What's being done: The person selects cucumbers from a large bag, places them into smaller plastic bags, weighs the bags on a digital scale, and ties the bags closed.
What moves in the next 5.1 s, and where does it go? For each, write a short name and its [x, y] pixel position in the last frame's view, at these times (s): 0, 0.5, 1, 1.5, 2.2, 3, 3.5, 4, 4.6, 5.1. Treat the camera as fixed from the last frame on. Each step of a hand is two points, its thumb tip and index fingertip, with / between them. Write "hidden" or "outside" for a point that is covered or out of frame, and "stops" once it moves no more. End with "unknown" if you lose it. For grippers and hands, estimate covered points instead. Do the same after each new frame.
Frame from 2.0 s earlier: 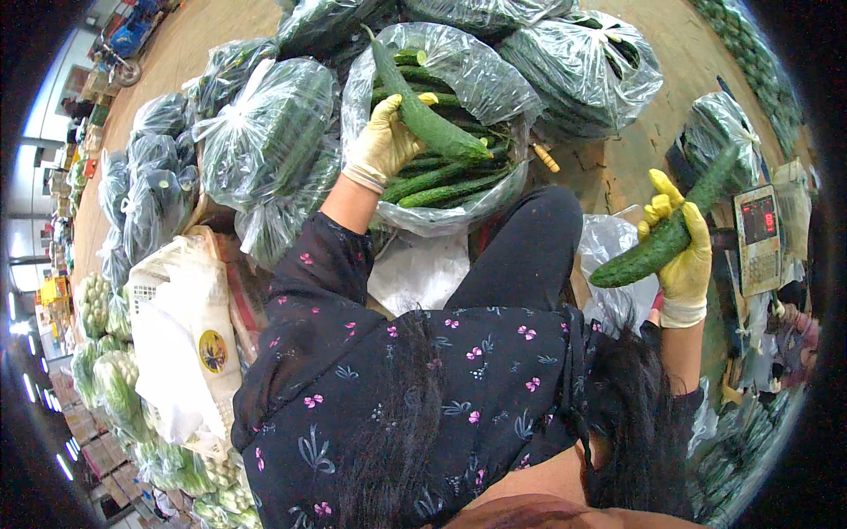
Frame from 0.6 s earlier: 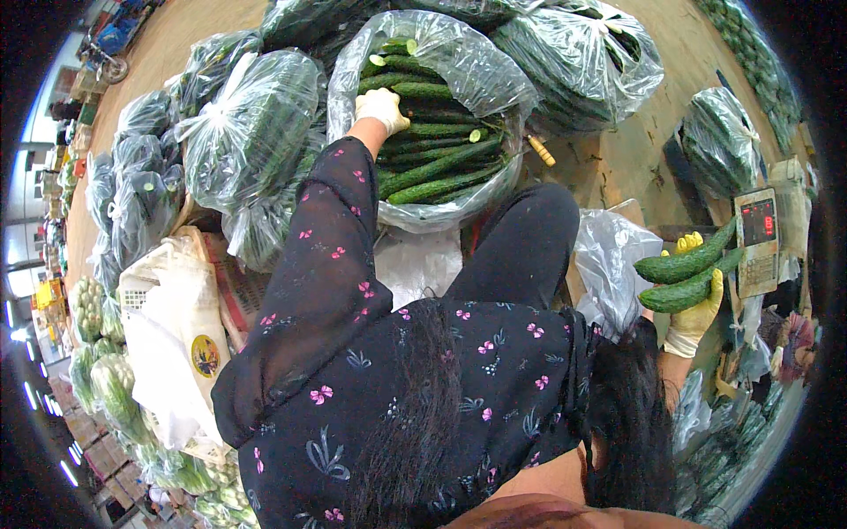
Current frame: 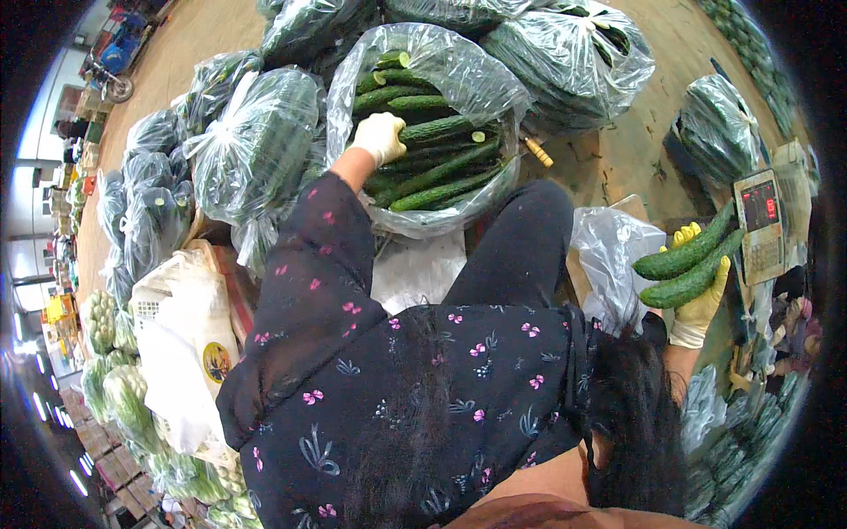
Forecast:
green cucumber: [692, 282] [668, 253] [644, 256] [678, 288] [661, 353] [705, 315] [542, 237] hidden hidden hidden
curved green cucumber: [690, 254] [655, 224] [632, 229] [687, 258] [668, 328] hidden hidden hidden hidden hidden
green cucumber: [430, 130] [440, 134] [578, 153] [661, 271] [656, 334] [695, 293] [555, 230] hidden hidden hidden
small clear plastic bag: [613, 262] [613, 262] [613, 262] [613, 262] [619, 258] [713, 345] [591, 234] [650, 258] [639, 261] [627, 251]
left hand: [401, 146]/[399, 133] [436, 120]/[477, 126] [589, 177]/[598, 165] [645, 301]/[671, 270] [567, 246]/[572, 217] [730, 262]/[737, 262] [656, 183]/[653, 173] [624, 118]/[623, 113] [623, 196]/[624, 170] [394, 150]/[393, 146]
right hand: [724, 262]/[698, 225] [699, 220]/[661, 193] [678, 222]/[645, 204] [683, 284]/[680, 243] [685, 348]/[682, 319] [662, 311]/[694, 282] [549, 290]/[561, 234] [647, 308]/[659, 293] [645, 306]/[668, 290] [670, 311]/[682, 296]

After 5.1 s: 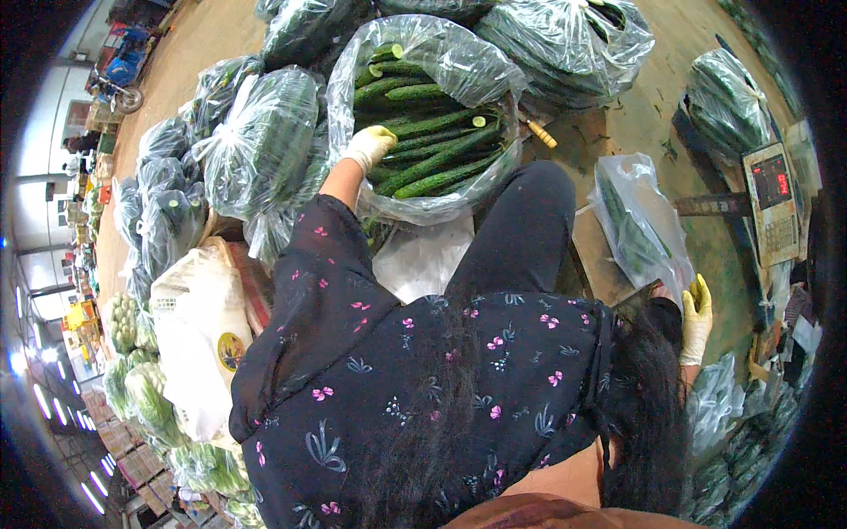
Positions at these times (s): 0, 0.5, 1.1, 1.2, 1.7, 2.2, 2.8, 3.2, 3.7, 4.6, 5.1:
long green cucumber: [423, 112] [423, 112] [423, 112] [423, 112] [423, 112] [414, 116] [377, 75] [422, 80] [642, 124] [661, 181] [659, 206]
left hand: [395, 141]/[394, 137] [406, 187]/[405, 170] [407, 141]/[404, 126] [409, 145]/[404, 131] [401, 152]/[400, 152] [381, 138]/[382, 123] [381, 104]/[414, 91] [416, 93]/[460, 90] [596, 179]/[598, 178] [407, 91]/[418, 108] [484, 143]/[478, 137]
right hand: [685, 293]/[697, 276] [686, 284]/[696, 264] [675, 281]/[685, 259] [673, 284]/[684, 262] [672, 276]/[681, 254] [674, 281]/[683, 259] [678, 252]/[680, 230] [625, 213]/[613, 179] [627, 167]/[618, 143] [655, 236]/[663, 207] [649, 253]/[655, 234]

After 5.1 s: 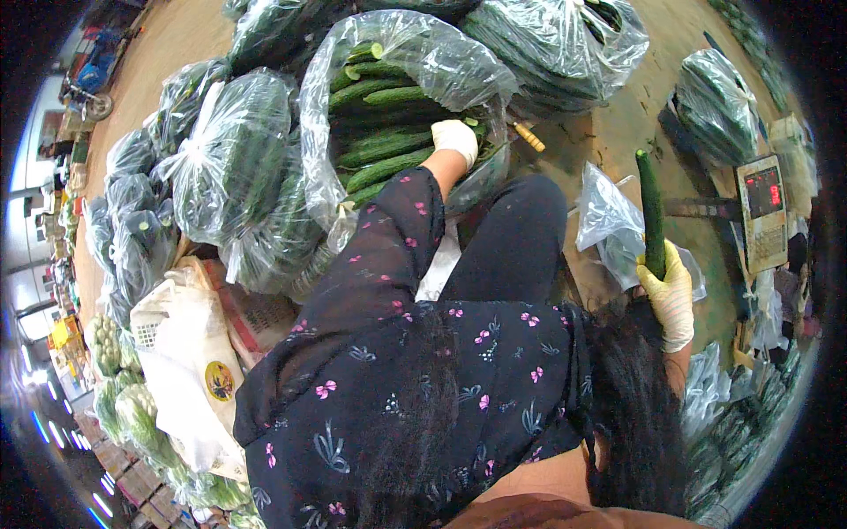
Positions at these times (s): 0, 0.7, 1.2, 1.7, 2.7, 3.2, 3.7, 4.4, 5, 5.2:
long green cucumber: [654, 222] [707, 251] [702, 187] [717, 268] [710, 291] [697, 268] [682, 237] [685, 205] [687, 245] [686, 236]
tapered green cucumber: [443, 138] [384, 80] [590, 128] [702, 225] [699, 273] [673, 263] [646, 242] [642, 236] stops
small clear plastic bag: [619, 231] [619, 231] [619, 231] [619, 231] [625, 236] [639, 247] [637, 244] [626, 233] [637, 236] [648, 245]
left hand: [467, 147]/[460, 139] [373, 55]/[368, 49] [566, 52]/[579, 60] [634, 263]/[620, 279] [601, 257]/[573, 245] [627, 198]/[629, 206] [624, 230]/[626, 197] [627, 156]/[632, 162] [609, 226]/[600, 206] [647, 203]/[645, 212]
right hand: [642, 267]/[647, 247] [666, 261]/[680, 224] [645, 213]/[640, 140] [731, 249]/[720, 196] [723, 280]/[720, 277] [700, 249]/[696, 249] [692, 222]/[687, 224] [700, 193]/[692, 194] [703, 232]/[696, 231] [694, 226]/[689, 228]

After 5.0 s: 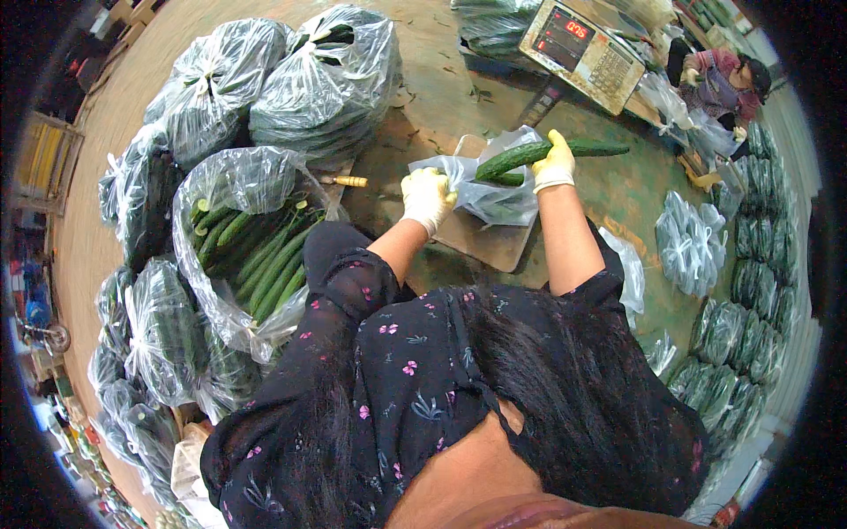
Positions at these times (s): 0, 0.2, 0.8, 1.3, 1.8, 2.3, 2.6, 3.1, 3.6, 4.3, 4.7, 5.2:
long green cucumber: [544, 151] [540, 143] [499, 184] [501, 172] [501, 172] [502, 172] [494, 203] hidden hidden hidden hidden hidden
small clear plastic bag: [484, 185] [494, 185] [495, 179] [494, 182] [502, 187] [507, 181] [508, 210] [475, 211] [491, 198] stops
left hand: [458, 197]/[440, 188] [469, 152]/[477, 160] [413, 102]/[436, 111] [455, 156]/[440, 141] [465, 164]/[428, 134] [459, 146]/[466, 155] [456, 178]/[457, 159] [439, 233]/[452, 190] [451, 203]/[456, 175] [455, 181]/[462, 159] [460, 187]/[464, 167] [466, 193]/[460, 176]
right hand: [554, 126]/[549, 130] [543, 129]/[544, 133] [541, 204]/[549, 178] [531, 215]/[548, 177] [554, 206]/[593, 180] [566, 194]/[565, 192] [589, 224]/[583, 210] [506, 235]/[502, 230] [475, 218]/[474, 220] [498, 226]/[494, 211] [493, 224]/[488, 214] [506, 192]/[503, 190]

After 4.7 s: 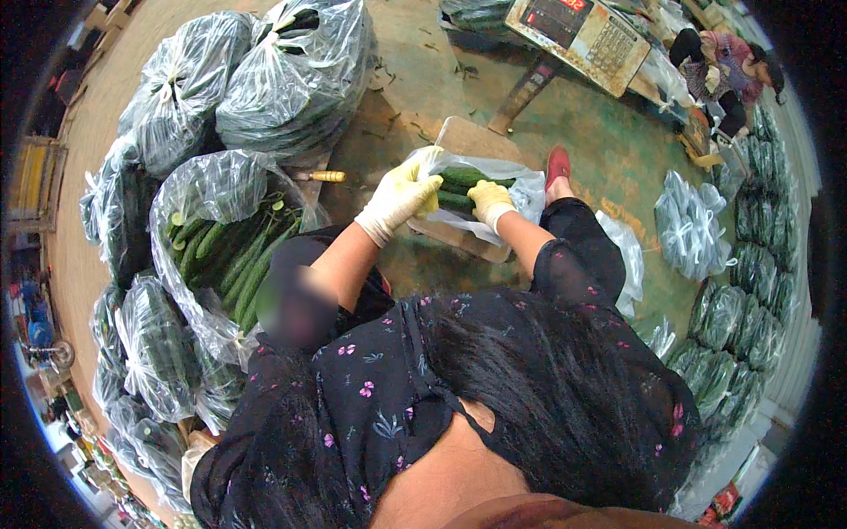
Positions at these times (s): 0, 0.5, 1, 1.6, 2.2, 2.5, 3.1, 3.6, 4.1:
long green cucumber: hidden hidden [489, 168] [355, 186] hidden hidden hidden hidden hidden
small clear plastic bag: [479, 193] [473, 188] [475, 183] [456, 191] [470, 173] [483, 176] [481, 214] [500, 225] [450, 507]
left hand: [439, 181]/[443, 157] [447, 187]/[440, 166] [427, 154]/[428, 154] [409, 215]/[417, 198] [222, 217]/[235, 203] [465, 170]/[417, 154] [440, 176]/[431, 170] [420, 127]/[424, 138] [129, 355]/[22, 283]
right hand: [482, 210]/[475, 199] [495, 175]/[491, 173] [508, 188]/[497, 169] [460, 185]/[461, 136] [551, 171]/[571, 148] [557, 170]/[556, 154] [514, 272]/[507, 234] [623, 225]/[620, 185] [707, 363]/[735, 393]

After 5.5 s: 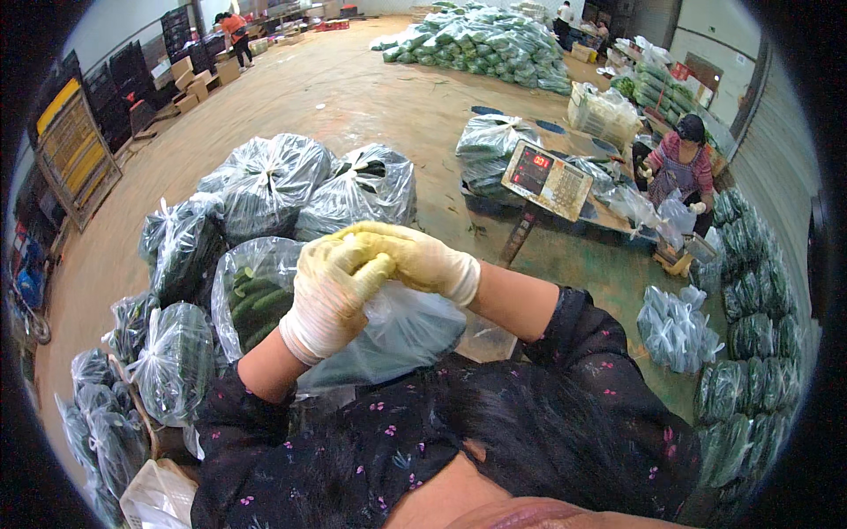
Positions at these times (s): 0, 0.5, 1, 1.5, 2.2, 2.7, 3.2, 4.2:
small clear plastic bag: [390, 337] [393, 332] [393, 331] [380, 350] [398, 330] [422, 328] [625, 414] hidden
left hand: [379, 294]/[386, 272] [342, 336]/[340, 336] [336, 281]/[355, 270] [368, 286]/[391, 297] [364, 348]/[358, 346] [418, 238]/[428, 266] [456, 257]/[461, 273] [312, 407]/[324, 412]
right hand: [361, 241]/[335, 244] [347, 255]/[337, 245] [390, 274]/[380, 252] [400, 322]/[395, 307] [397, 288]/[393, 282] [428, 317]/[428, 305] [649, 410]/[647, 407] [514, 273]/[504, 259]

